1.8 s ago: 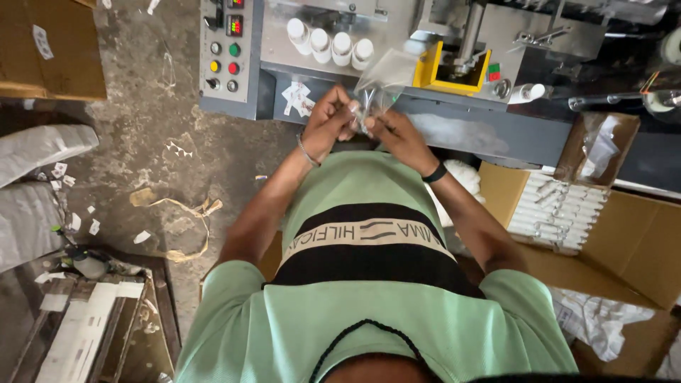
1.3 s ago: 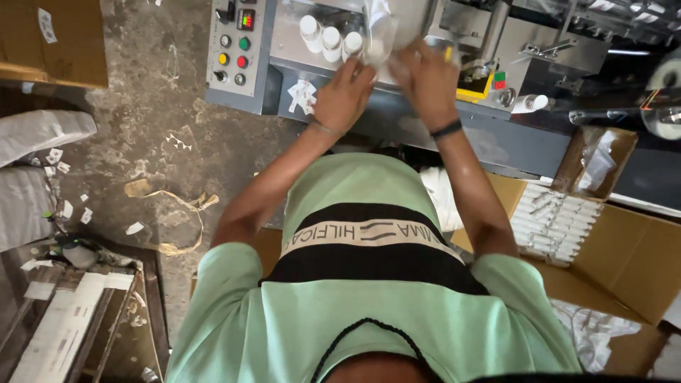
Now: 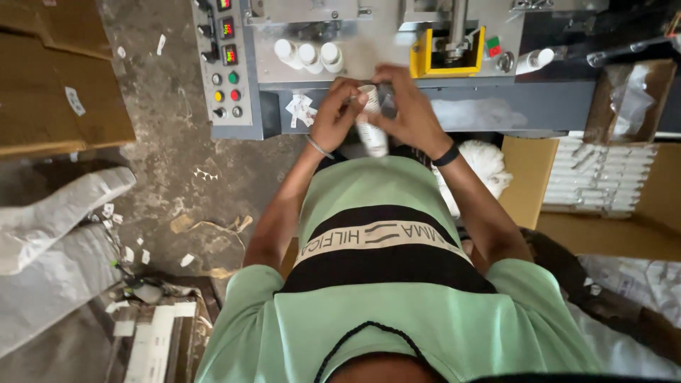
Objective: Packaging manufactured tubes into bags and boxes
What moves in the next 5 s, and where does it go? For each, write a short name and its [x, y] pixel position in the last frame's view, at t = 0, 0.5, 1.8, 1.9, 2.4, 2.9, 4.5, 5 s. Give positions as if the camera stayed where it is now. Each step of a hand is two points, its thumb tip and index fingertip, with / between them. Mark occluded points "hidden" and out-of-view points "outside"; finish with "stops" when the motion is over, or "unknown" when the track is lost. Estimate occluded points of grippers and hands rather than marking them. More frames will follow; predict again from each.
stack of white paper cups: [331, 57] [331, 57] [331, 57] [331, 57] [331, 57] [331, 57] [637, 171] hidden
clear plastic bag: hidden hidden [343, 89] [338, 91] [335, 98] [322, 60] [636, 171] hidden
left hand: [364, 105]/[361, 98] [423, 143]/[423, 127] [329, 99]/[320, 106] [334, 101]/[321, 107] [322, 100]/[318, 95] [325, 98]/[329, 84] [461, 146]/[462, 130] [485, 139]/[483, 122]
right hand: [363, 117]/[373, 86] [449, 152]/[467, 117] [359, 87]/[362, 87] [348, 103]/[353, 94] [349, 116]/[345, 117] [343, 60]/[341, 52] [598, 146]/[596, 136] unknown

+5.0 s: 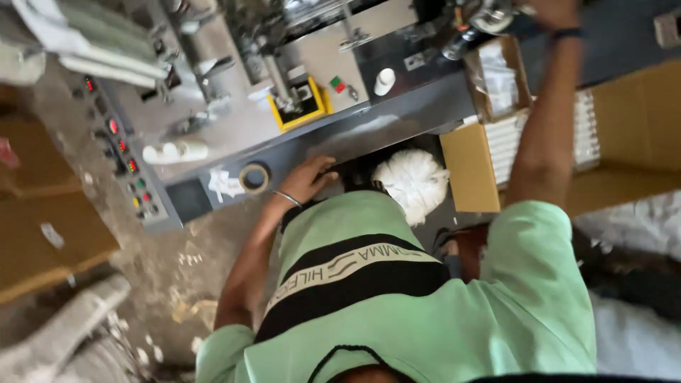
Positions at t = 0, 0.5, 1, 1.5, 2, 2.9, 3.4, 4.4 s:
long stack of white paper cups: hidden [408, 53] [403, 110] [388, 79] [358, 146] [244, 264] [213, 236] [168, 214]
stack of white paper cups: hidden hidden hidden hidden hidden hidden [183, 156] [167, 160]
left hand: [333, 178]/[331, 162] [330, 90]/[317, 57] [351, 90]/[371, 97] [404, 99]/[378, 55] [361, 147]/[346, 121] [231, 270]/[261, 250] [195, 226]/[202, 211] [171, 240]/[198, 220]

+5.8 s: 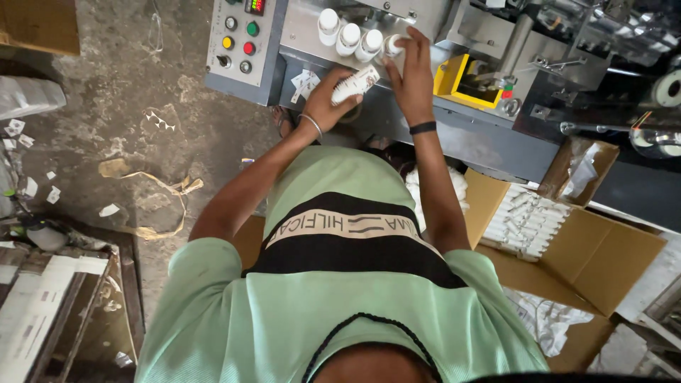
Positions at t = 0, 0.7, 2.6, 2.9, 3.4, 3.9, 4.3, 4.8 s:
long stack of white paper cups: [354, 85] [367, 87] [405, 65] stops
small stack of printed paper cups: hidden hidden hidden [502, 120] [431, 93] [408, 55] [421, 53] hidden
printed white paper cup: hidden hidden hidden hidden [396, 109] [361, 97] [371, 90] [451, 123]
left hand: [360, 98]/[351, 74] [374, 106]/[364, 76] [457, 152]/[458, 128] [490, 121]/[490, 95] [390, 101]/[391, 99] [361, 90]/[356, 89] [372, 86]/[368, 84] [426, 107]/[426, 108]
right hand: [384, 62]/[403, 30] [394, 75]/[414, 53] unknown

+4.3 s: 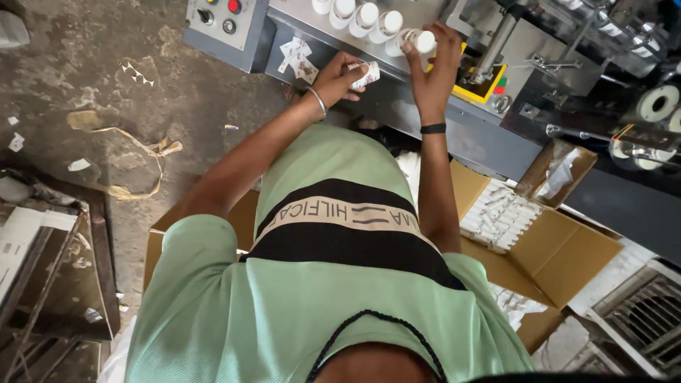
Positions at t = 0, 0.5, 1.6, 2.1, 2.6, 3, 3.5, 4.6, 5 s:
printed white paper cup: [364, 73] [441, 118] [496, 116] [496, 116] [496, 116] [496, 116] hidden hidden hidden
clear plastic bag: hidden hidden hidden [552, 176] [552, 174] [501, 164] [411, 98] [387, 107] [425, 96]
left hand: [365, 69]/[361, 66] [419, 98]/[418, 98] [437, 140]/[429, 140] [454, 144]/[444, 143] [499, 168]/[508, 145] [462, 155]/[473, 139] [418, 105]/[413, 91] [374, 99]/[369, 99] [392, 112]/[395, 103]
right hand: [407, 47]/[426, 30] [444, 119]/[441, 106] [526, 173]/[523, 178] [563, 183]/[558, 183] [551, 178]/[560, 183] [529, 181]/[540, 175] [388, 126]/[421, 73] [391, 131]/[387, 128] [411, 124]/[415, 104]

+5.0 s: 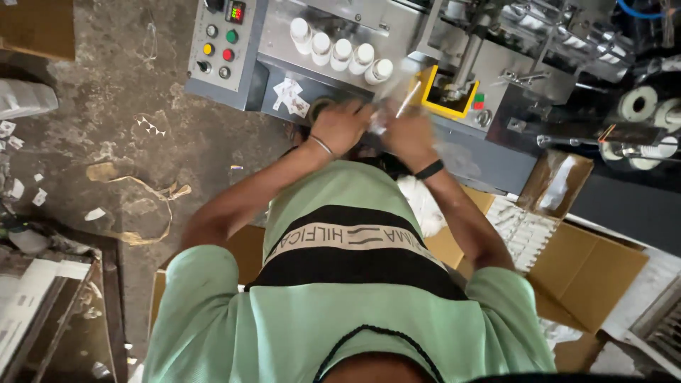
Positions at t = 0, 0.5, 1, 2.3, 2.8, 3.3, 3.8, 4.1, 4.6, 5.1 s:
long stack of white paper cups: [378, 72] [373, 82] [368, 114] hidden hidden hidden hidden hidden hidden hidden
stack of white paper cups: [361, 59] [361, 59] [361, 59] [361, 59] [361, 59] [361, 59] [361, 59] [369, 56] [377, 61] [344, 141]
clear plastic bag: [394, 103] [385, 76] [378, 103] hidden hidden hidden hidden hidden hidden hidden
clear plastic bag: hidden hidden hidden [419, 151] [399, 103] [372, 119] [361, 38] [370, 61] [376, 64] [342, 142]
left hand: [364, 121]/[366, 113] [351, 115]/[360, 94] [369, 98]/[378, 82] [422, 137]/[407, 136] [383, 127]/[374, 123] [365, 124]/[365, 126] [359, 88]/[367, 74] [354, 85]/[361, 71] [353, 85]/[357, 74] [362, 110]/[363, 98]
right hand: [385, 131]/[385, 112] [373, 113]/[380, 98] [389, 95]/[390, 83] [411, 160]/[428, 137] [410, 134]/[415, 121] [378, 142]/[372, 135] [387, 65]/[376, 43] [386, 79]/[379, 49] [385, 80]/[385, 65] [330, 149]/[329, 139]

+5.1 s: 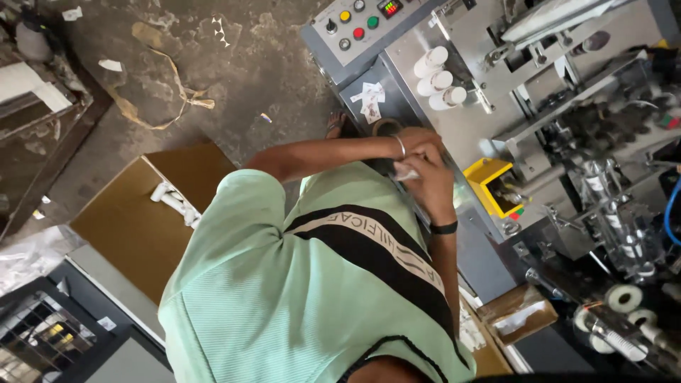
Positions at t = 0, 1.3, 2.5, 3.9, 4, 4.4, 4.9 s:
clear plastic bag: hidden [462, 254] [460, 156] [476, 100] [462, 100] [439, 110] [485, 104]
left hand: [431, 156]/[438, 148] [456, 243]/[458, 239] [444, 146]/[441, 137] [449, 111]/[458, 99] [439, 113]/[447, 101] [432, 119]/[442, 102] [452, 108]/[460, 97]
right hand: [404, 171]/[410, 163] [452, 263]/[494, 251] [446, 166]/[455, 163] [495, 117]/[504, 95] [479, 118]/[484, 94] [459, 116]/[465, 97] [473, 108]/[510, 98]

